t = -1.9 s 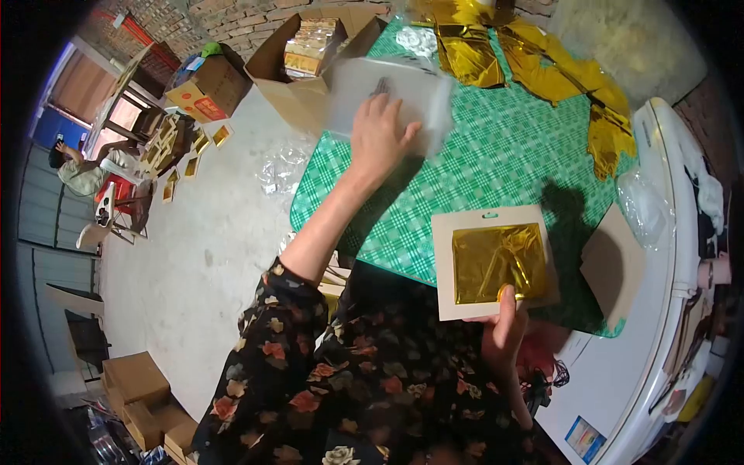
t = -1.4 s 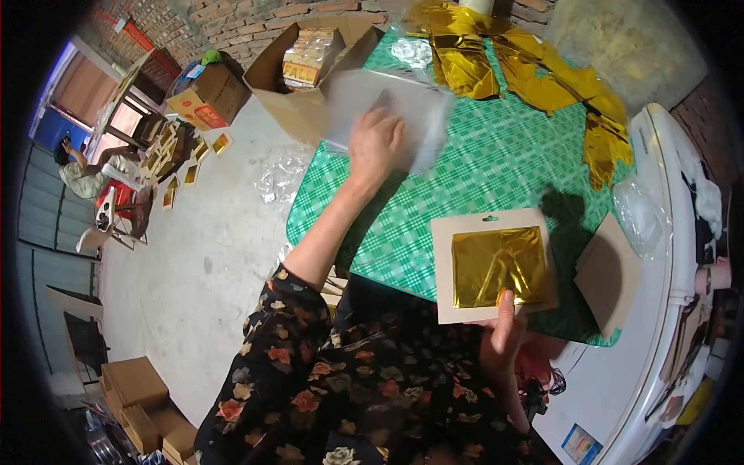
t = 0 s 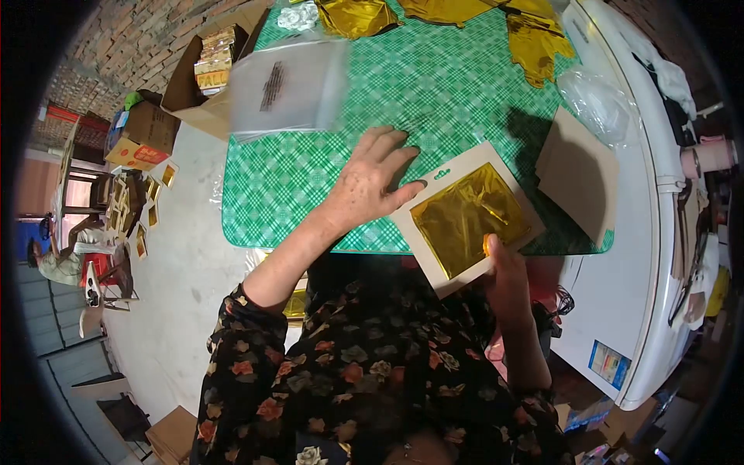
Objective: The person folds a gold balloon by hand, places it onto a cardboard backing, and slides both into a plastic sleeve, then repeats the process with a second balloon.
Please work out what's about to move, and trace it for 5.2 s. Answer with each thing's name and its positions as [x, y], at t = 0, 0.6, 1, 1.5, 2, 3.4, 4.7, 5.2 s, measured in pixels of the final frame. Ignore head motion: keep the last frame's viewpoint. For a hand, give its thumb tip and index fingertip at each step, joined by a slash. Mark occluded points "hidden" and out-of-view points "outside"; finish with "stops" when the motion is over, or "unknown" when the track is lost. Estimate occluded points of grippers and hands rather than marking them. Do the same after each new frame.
folded gold foil balloon: [470, 219] [470, 211] [469, 208] [469, 211] [483, 221] [498, 232] [470, 223] [457, 219]
cardboard backing with hang hole: [466, 217] [469, 211] [468, 208] [467, 210] [479, 219] [491, 230] [465, 222] [454, 218]
clear plastic sleeve with printed text: [405, 130] [404, 131] [403, 131] [406, 129] [405, 137] [405, 143] [412, 148] [409, 149]
left hand: [418, 187]/[416, 149] [430, 177]/[427, 150] [432, 163]/[435, 146] [432, 163]/[423, 150] [420, 163]/[412, 154] [426, 164]/[423, 156] [441, 194]/[431, 185] [437, 189]/[430, 171]
right hand: [478, 262]/[485, 237] [495, 225]/[483, 250] [492, 223]/[471, 239] [491, 230]/[470, 238] [509, 236]/[494, 242] [527, 239]/[512, 251] [489, 244]/[482, 252] [473, 239]/[459, 238]

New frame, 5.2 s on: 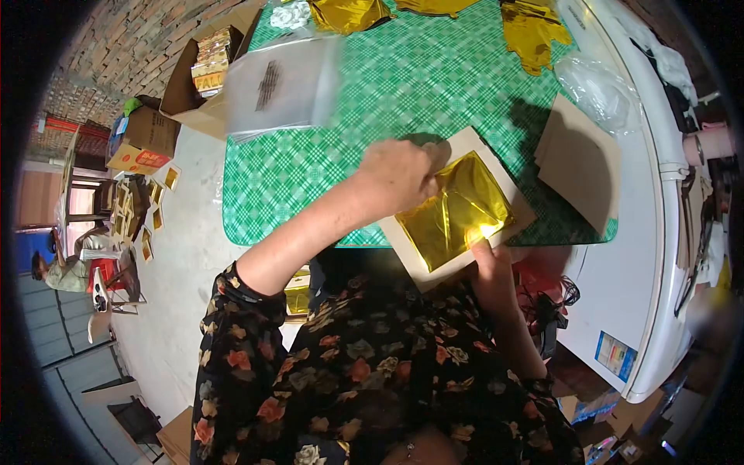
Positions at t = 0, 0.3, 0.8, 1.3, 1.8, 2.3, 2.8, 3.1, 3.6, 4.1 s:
folded gold foil balloon: [456, 210] [458, 194] [461, 181] [434, 185] [421, 255] [413, 267] [410, 242] [413, 223] [416, 198] [413, 186]
cardboard backing with hang hole: [453, 209] [455, 193] [457, 180] [431, 185] [418, 252] [411, 266] [406, 242] [408, 224] [414, 201] [412, 189]
clear plastic sleeve with printed text: [403, 142] [410, 133] [415, 123] [416, 130] [416, 205] [410, 223] [401, 204] [404, 184] [411, 168] [410, 160]
left hand: [434, 181]/[427, 163] [442, 177]/[444, 158] [382, 143]/[364, 115] [395, 214]/[399, 196] [374, 274]/[378, 253] [355, 280]/[365, 261] [346, 282]/[357, 255] [349, 263]/[360, 247] [363, 238]/[373, 211] [362, 224]/[370, 216]
right hand: [472, 230]/[459, 230] [468, 219]/[448, 217] [480, 208]/[454, 204] [456, 216]/[426, 215] [488, 268]/[473, 254] [471, 282]/[462, 281] [474, 265]/[467, 262] [481, 247]/[467, 244] [479, 231]/[470, 238] [477, 233]/[464, 219]

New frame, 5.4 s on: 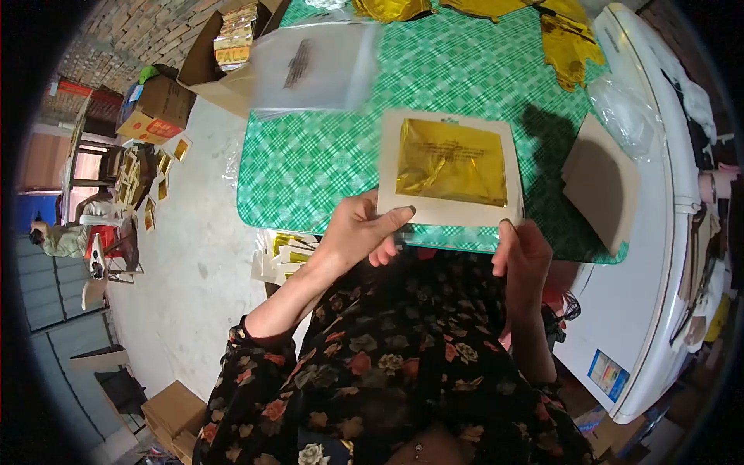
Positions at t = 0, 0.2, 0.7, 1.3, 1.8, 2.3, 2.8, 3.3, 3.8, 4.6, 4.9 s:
folded gold foil balloon: [452, 162] [466, 139] [471, 129] stops
cardboard backing with hang hole: [450, 167] [465, 143] [468, 133] [466, 129] [469, 130] [471, 131] [469, 129] [466, 127] [466, 125] [470, 126] [473, 127]
clear plastic sleeve with printed text: [450, 160] [464, 138] [468, 133] [466, 129] [469, 130] [471, 131] [469, 129] [466, 127] [466, 125] [470, 126] [473, 127]
left hand: [409, 209]/[404, 215] [411, 193]/[382, 174] [461, 189]/[474, 155] [466, 180]/[481, 142] [470, 178]/[487, 147] [478, 175]/[493, 129] [475, 160]/[488, 125] [475, 172]/[487, 140] [479, 160]/[489, 128] [487, 156]/[501, 128] [488, 157]/[497, 128]
right hand: [503, 225]/[500, 243] [511, 212]/[518, 222] [451, 233]/[463, 202] [464, 223]/[464, 203] [468, 223]/[467, 200] [449, 229]/[468, 193] [443, 223]/[481, 175] [435, 213]/[479, 170] [441, 208]/[475, 164] [500, 199]/[519, 180] [637, 126]/[637, 126]

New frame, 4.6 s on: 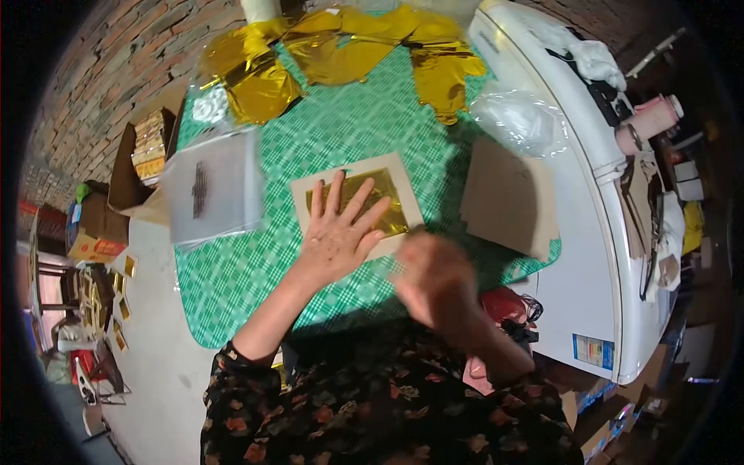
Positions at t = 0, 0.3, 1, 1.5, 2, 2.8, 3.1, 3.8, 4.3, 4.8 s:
left hand: [380, 232]/[386, 198] [380, 233]/[383, 199] [381, 233]/[385, 199] [392, 263]/[389, 199] [390, 258]/[390, 207] unknown
right hand: [401, 269]/[412, 246] [528, 128]/[529, 127] [535, 118]/[528, 107] [458, 255]/[458, 244] [427, 279]/[430, 274] [417, 249]/[425, 241] [420, 255]/[426, 234] [419, 242]/[414, 215] [420, 238]/[412, 206] [426, 246]/[419, 211]

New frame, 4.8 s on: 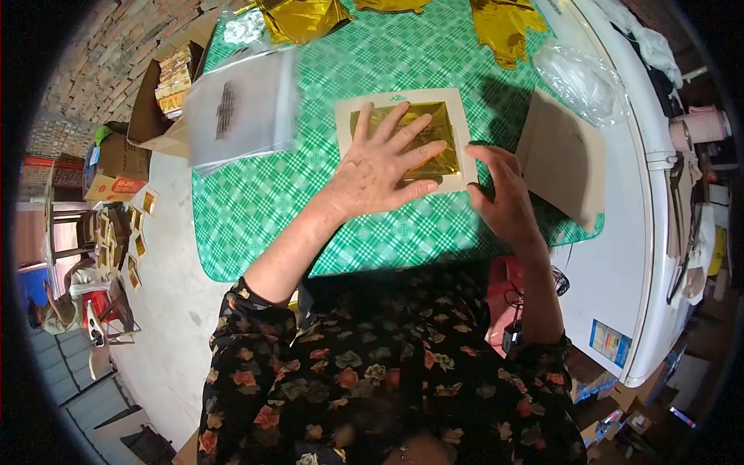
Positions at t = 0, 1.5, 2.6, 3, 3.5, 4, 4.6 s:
folded gold foil balloon: hidden [404, 147] [405, 147] [406, 148] [405, 148] [403, 157] [394, 178]
cardboard backing with hang hole: hidden [405, 149] [406, 148] [408, 151] [406, 152] [404, 159] [396, 180]
clear plastic sleeve with printed text: hidden [405, 151] [406, 151] [408, 152] [406, 153] [404, 161] [396, 182]
right hand: [475, 189]/[474, 148] [484, 235]/[474, 222] [480, 216]/[482, 208] [469, 237]/[475, 226] [446, 268]/[466, 249] [439, 264]/[447, 265] [503, 300]/[510, 289]

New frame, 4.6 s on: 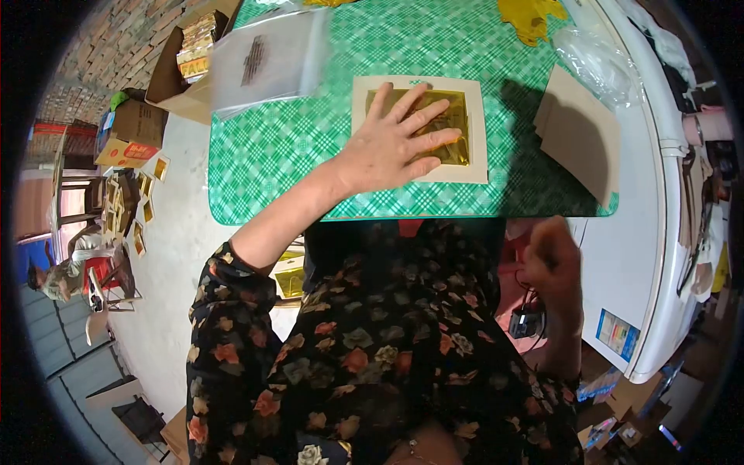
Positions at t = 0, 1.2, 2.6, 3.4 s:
folded gold foil balloon: [417, 127] [405, 146] [405, 143] [369, 164]
cardboard backing with hang hole: [418, 129] [405, 148] [405, 143] [370, 165]
clear plastic sleeve with printed text: [418, 130] [405, 149] [405, 144] [370, 165]
left hand: [439, 164]/[455, 130] [354, 219]/[355, 204] [354, 188]/[349, 170] [328, 226]/[319, 217]
right hand: [521, 256]/[529, 244] [478, 215]/[476, 204] [477, 190]/[481, 181] [453, 207]/[442, 189]

